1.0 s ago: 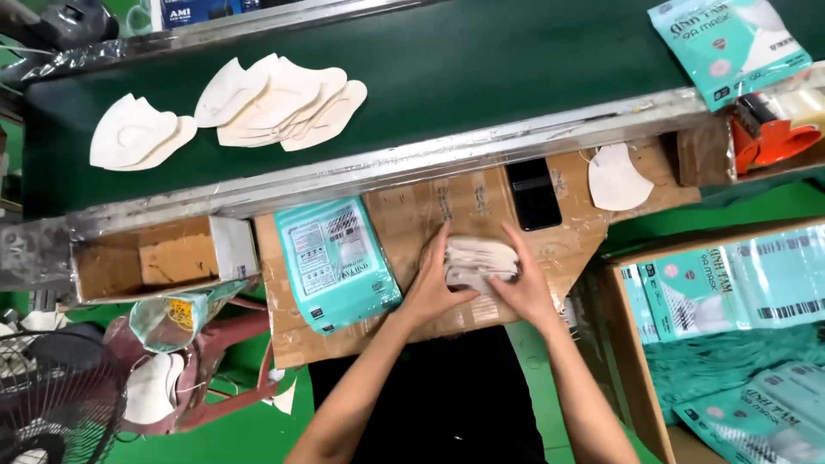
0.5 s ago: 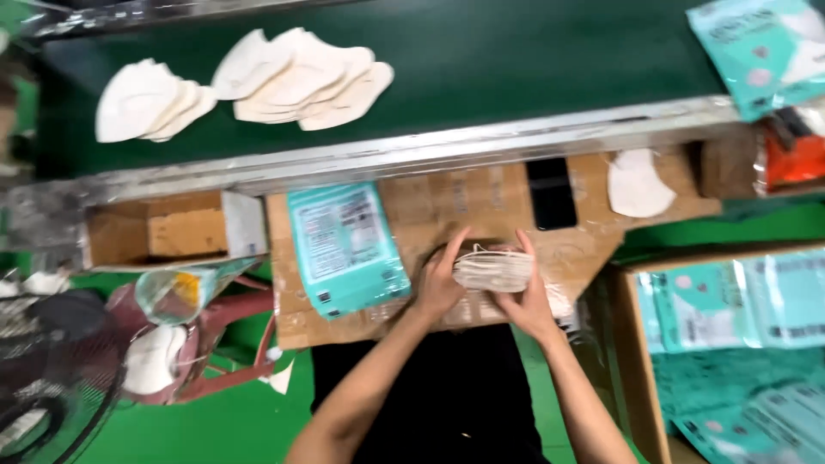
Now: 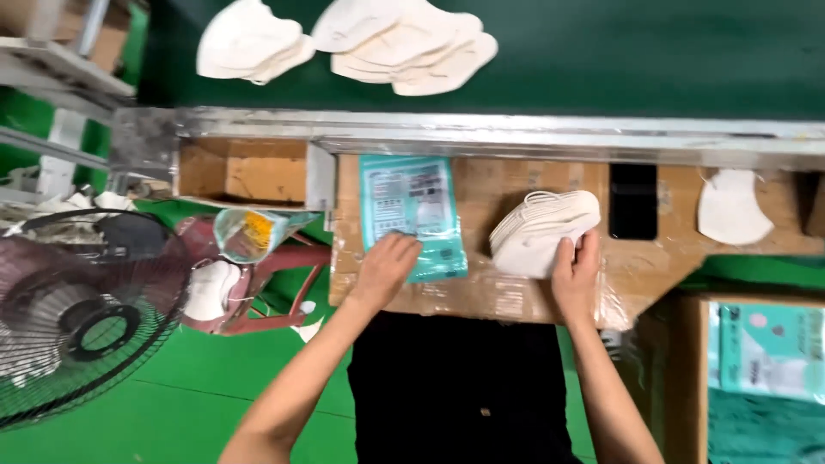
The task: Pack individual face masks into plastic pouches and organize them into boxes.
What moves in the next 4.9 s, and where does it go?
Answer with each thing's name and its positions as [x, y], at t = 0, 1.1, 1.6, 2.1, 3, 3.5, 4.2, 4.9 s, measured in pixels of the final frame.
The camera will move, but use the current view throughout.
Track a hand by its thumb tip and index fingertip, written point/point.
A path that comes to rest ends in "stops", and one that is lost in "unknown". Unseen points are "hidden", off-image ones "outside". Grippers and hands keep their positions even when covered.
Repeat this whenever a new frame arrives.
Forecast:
stack of white face masks: [544, 235] [480, 230] [494, 196] [505, 242] hidden hidden hidden hidden
teal plastic mask pouch: [411, 217] [438, 183] [491, 192] [508, 231] [597, 168] outside stops
stack of white face masks: [402, 45] [402, 45] [402, 45] [402, 45] [402, 45] [594, 168] [561, 254] [534, 243]
teal plastic mask pouch: hidden [435, 201] [435, 201] [435, 201] [435, 201] [435, 201] [435, 201] [395, 210]
left hand: [413, 257]/[418, 244] [458, 232]/[442, 212] [527, 297]/[528, 294] [461, 217]/[459, 207] [518, 151]/[481, 92] [543, 164]/[581, 143] [551, 284]/[540, 206] [395, 247]/[398, 237]
right hand: [560, 240]/[566, 225] [493, 217]/[508, 194] [522, 231]/[518, 218] [567, 215]/[571, 204] [606, 166]/[623, 160] [623, 204]/[677, 150] [544, 276]/[594, 220] [559, 239]/[560, 221]

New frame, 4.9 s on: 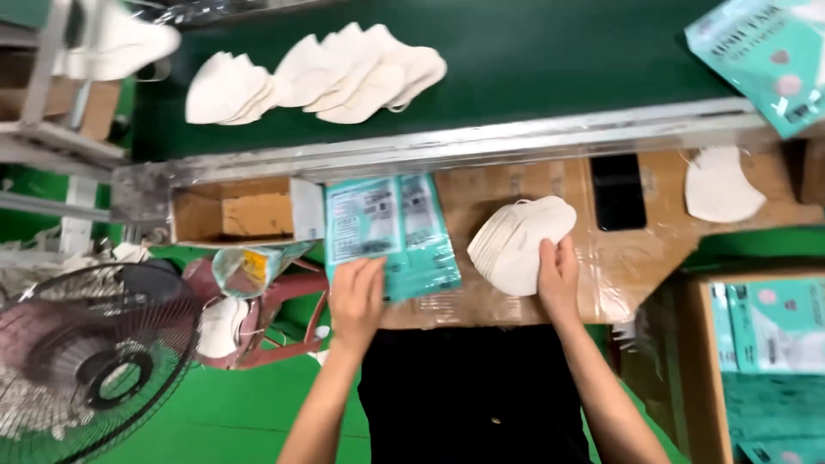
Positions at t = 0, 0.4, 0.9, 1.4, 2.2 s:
stack of white face masks: [522, 245] [496, 240] [452, 260] [482, 235] hidden
teal plastic mask pouch: [369, 232] [365, 220] [403, 202] [447, 196] [509, 227]
left hand: [381, 265]/[382, 256] [384, 256]/[386, 249] [421, 233]/[421, 222] [458, 243]/[439, 224] [484, 233]/[485, 211]
right hand: [545, 238]/[545, 221] [516, 233]/[510, 219] [452, 246]/[457, 233] [485, 228]/[500, 211] [529, 239]/[545, 217]

